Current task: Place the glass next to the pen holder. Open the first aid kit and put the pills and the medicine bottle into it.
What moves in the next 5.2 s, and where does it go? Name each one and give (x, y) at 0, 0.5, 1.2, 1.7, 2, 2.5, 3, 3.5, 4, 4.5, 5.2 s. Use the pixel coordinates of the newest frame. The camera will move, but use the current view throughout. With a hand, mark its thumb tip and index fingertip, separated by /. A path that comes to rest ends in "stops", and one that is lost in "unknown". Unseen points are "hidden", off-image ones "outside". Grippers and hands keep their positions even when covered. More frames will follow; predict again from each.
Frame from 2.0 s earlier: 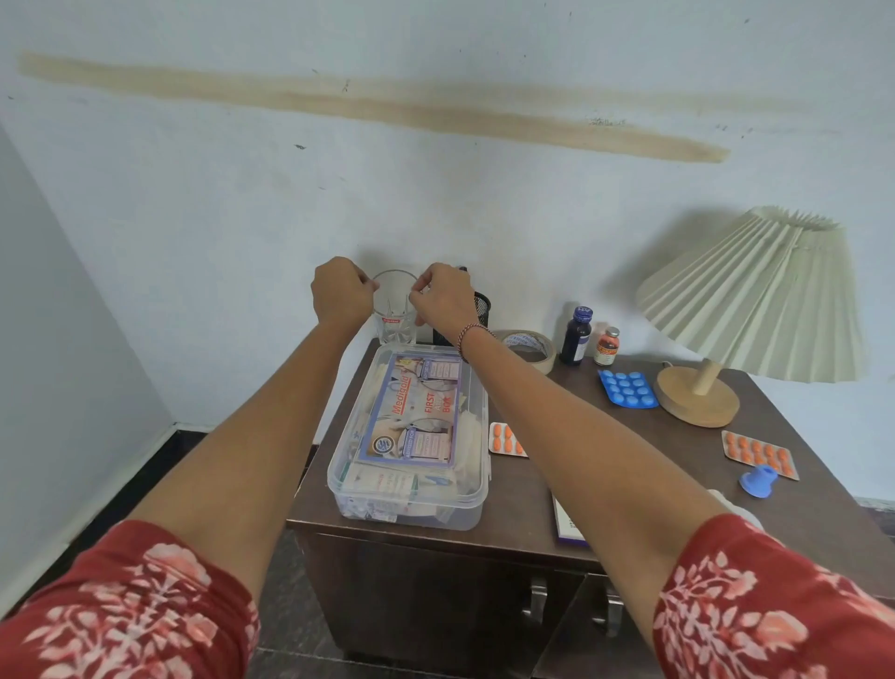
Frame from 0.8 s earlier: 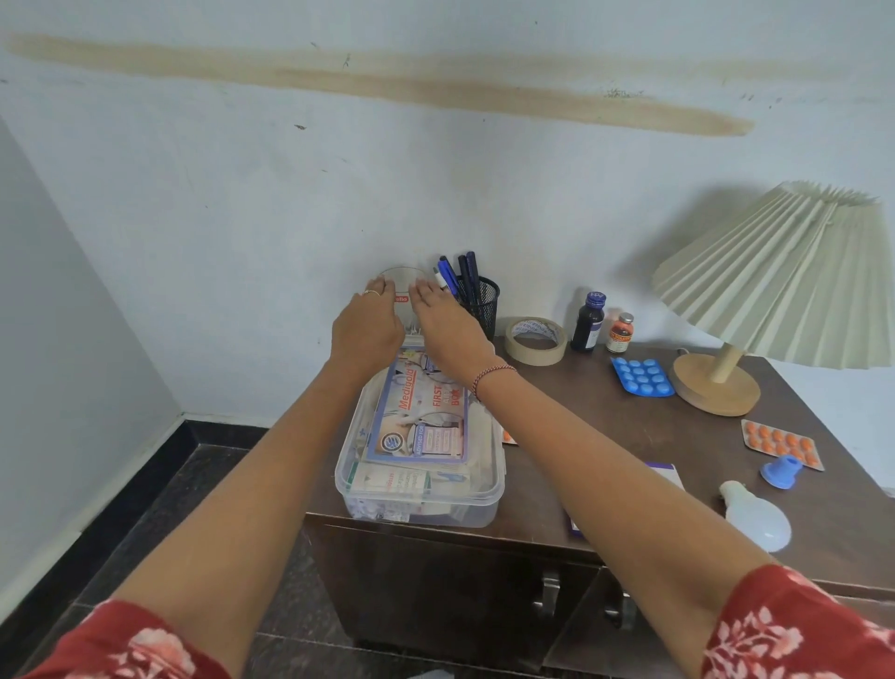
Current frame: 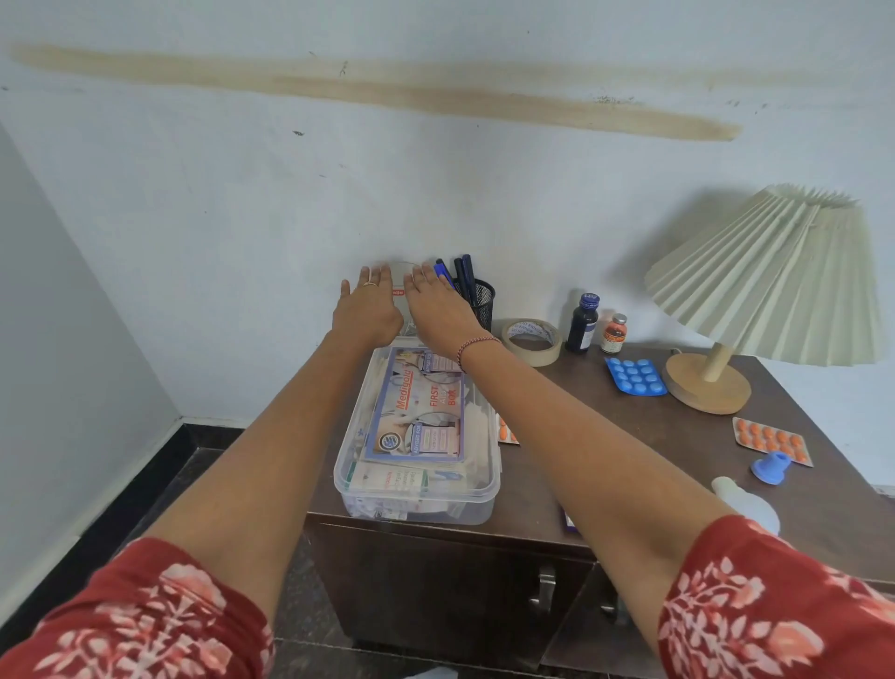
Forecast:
clear plastic first aid box with hinged lid: (420, 428) (420, 428) (420, 428) (420, 428) (417, 425) (414, 422) (416, 422) (415, 426) (407, 425) (404, 454) (409, 436)
left hand: (386, 307)/(379, 260) (435, 301)/(416, 250) (517, 405)/(480, 349) (490, 444)/(486, 425) (493, 447)/(486, 408) unknown
right hand: (425, 308)/(410, 263) (458, 293)/(460, 238) (576, 367)/(567, 324) (492, 373)/(506, 397) (479, 376)/(493, 381) (476, 378)/(505, 374) (473, 375)/(491, 366) (481, 375)/(493, 372) (489, 332)/(481, 334) (331, 355)/(330, 317) (278, 474)/(281, 462)

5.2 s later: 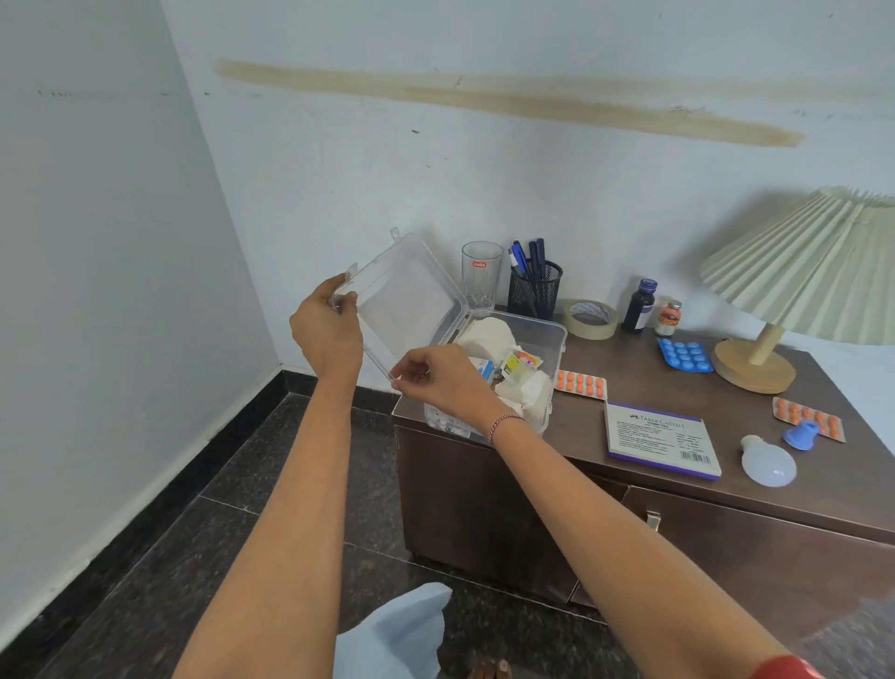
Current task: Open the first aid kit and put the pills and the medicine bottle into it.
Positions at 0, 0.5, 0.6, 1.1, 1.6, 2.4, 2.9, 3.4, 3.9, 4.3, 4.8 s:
orange pill blister pack: (580, 385) (580, 385) (580, 385) (580, 385) (580, 385) (580, 385) (580, 385) (603, 383) (625, 368) (615, 339) (560, 332)
left hand: (346, 296)/(342, 274) (349, 317)/(323, 289) (354, 324)/(321, 294) (359, 351)/(340, 324) (390, 335)/(382, 318) (597, 361)/(593, 363) (591, 377)/(580, 372) (602, 370)/(603, 376) (621, 351)/(619, 359) (607, 332)/(607, 336) (538, 312)/(555, 318)
right hand: (394, 379)/(394, 373) (389, 377)/(387, 373) (388, 377)/(386, 373) (387, 381)/(378, 378) (423, 350)/(413, 345) (620, 342)/(605, 337) (618, 377)/(606, 361) (619, 374)/(611, 361) (634, 363)/(640, 347) (633, 346)/(650, 330) (582, 343)/(592, 333)

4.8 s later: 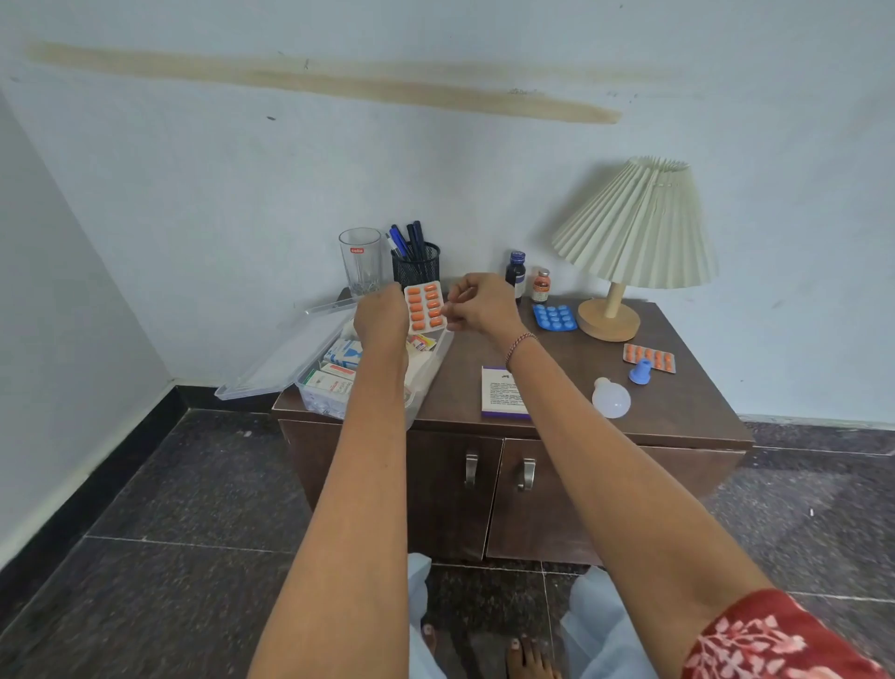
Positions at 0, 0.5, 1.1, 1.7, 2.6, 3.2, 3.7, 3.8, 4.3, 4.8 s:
orange pill blister pack: (425, 307) (404, 347) (404, 359) (403, 363) stops
blue pill blister pack: (554, 318) (554, 318) (554, 318) (554, 318) (554, 318) (540, 321) (531, 315) (527, 313) (473, 285) (427, 304)
left hand: (397, 289)/(416, 294) (380, 314)/(392, 331) (384, 324)/(389, 334) (420, 306)/(428, 310) (530, 284)/(525, 301) (527, 290)/(519, 305) (513, 286)/(508, 303) (507, 289)/(502, 301) (463, 301)/(466, 285) (407, 315)/(404, 309)
right hand: (446, 315)/(449, 304) (434, 339)/(417, 343) (429, 344)/(419, 343) (463, 311)/(442, 319) (567, 304)/(562, 308) (561, 308)/(558, 323) (555, 315)/(544, 305) (547, 316)/(538, 303) (491, 297)/(484, 280) (448, 312)/(448, 295)

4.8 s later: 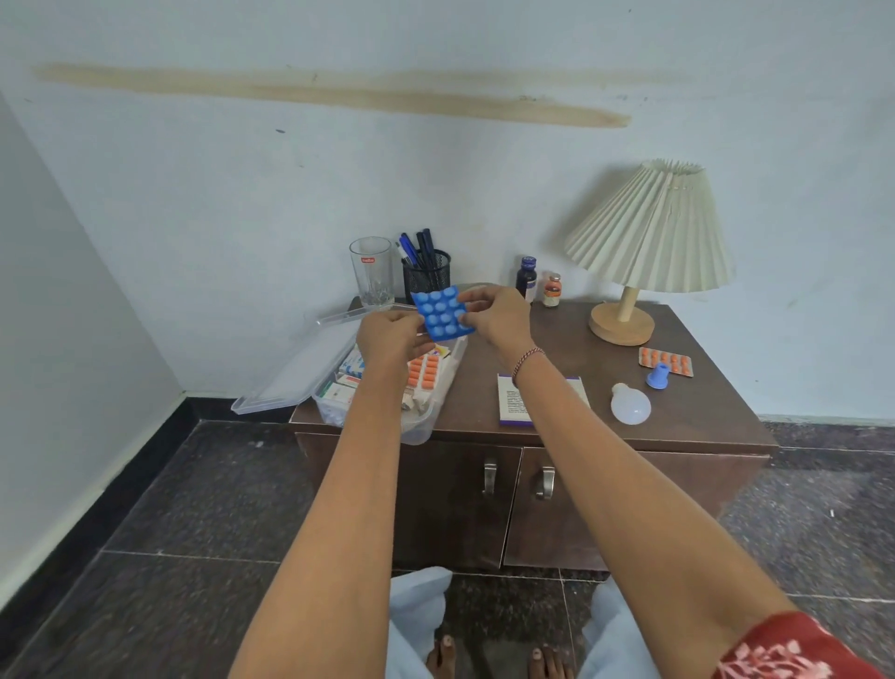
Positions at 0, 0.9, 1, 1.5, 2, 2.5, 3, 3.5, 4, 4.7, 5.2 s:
blue pill blister pack: (442, 314) (418, 364) stops
orange pill blister pack: (666, 361) (666, 361) (666, 361) (666, 361) (666, 361) (666, 361) (666, 361) (662, 361) (658, 360) (659, 358) (657, 338)
left hand: (422, 325)/(419, 318) (408, 372)/(392, 364) (407, 375)/(390, 367) (395, 367)/(378, 353) (497, 315)/(499, 316) (626, 330)/(615, 340) (649, 330)/(636, 347) (642, 334)/(645, 343) (632, 330)/(638, 348) (631, 331)/(631, 343) (620, 314)/(620, 324)
right hand: (463, 320)/(462, 303) (436, 345)/(420, 341) (433, 343)/(417, 340) (434, 339)/(420, 338) (518, 308)/(514, 308) (668, 325)/(662, 338) (702, 359)/(708, 351) (692, 365)/(692, 355) (700, 362)/(701, 351) (685, 360)/(691, 343) (683, 343)/(690, 323)

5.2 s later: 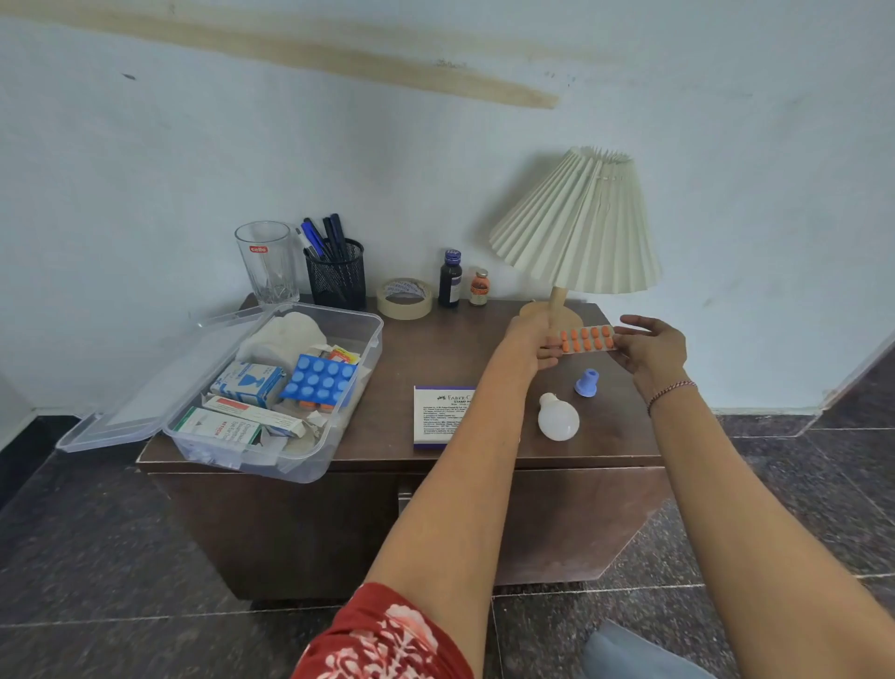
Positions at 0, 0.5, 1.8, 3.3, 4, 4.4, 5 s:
orange pill blister pack: (587, 340) (537, 329) (316, 365) (312, 372) stops
left hand: (549, 316)/(549, 326) (496, 313)/(499, 316) (293, 365)/(287, 367) (464, 309)/(466, 308) (478, 302)/(489, 297) (472, 308)/(482, 299) (448, 314)/(458, 307)
right hand: (613, 346)/(620, 324) (566, 333)/(572, 316) (305, 395)/(318, 344) (468, 306)/(469, 301) (476, 293)/(477, 288) (477, 297)/(479, 298) (458, 299)/(468, 295)

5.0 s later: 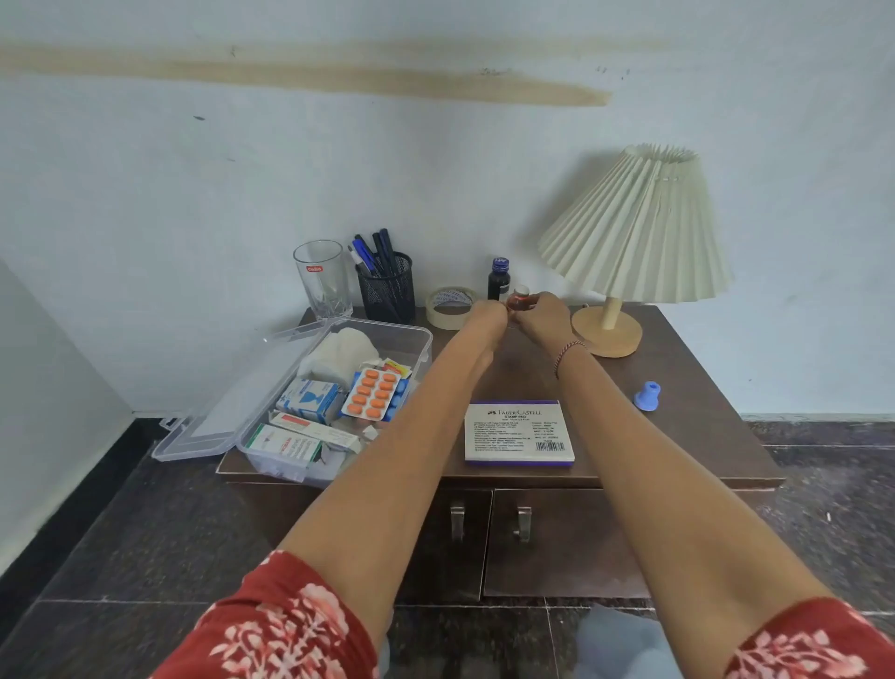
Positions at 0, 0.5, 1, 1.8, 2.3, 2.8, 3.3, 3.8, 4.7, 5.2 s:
small medicine bottle with orange label: (520, 300) (445, 321) (372, 381) (353, 445) (363, 443) (372, 438) (371, 444) (370, 441) hidden hidden
left hand: (497, 325)/(507, 317) (422, 329)/(439, 328) (370, 356)/(358, 380) (357, 436)/(350, 435) (362, 435)/(355, 427) (370, 426)/(357, 409) (377, 423)/(363, 407) (352, 390)/(348, 384) (487, 275)/(495, 282) (484, 267)/(495, 282)
right hand: (507, 310)/(517, 305) (435, 334)/(441, 313) (375, 409)/(374, 364) (366, 455)/(352, 421) (373, 444)/(360, 418) (372, 430)/(364, 408) (370, 422)/(372, 407) (371, 403)/(366, 386) (516, 288)/(525, 286) (502, 291)/(506, 283)

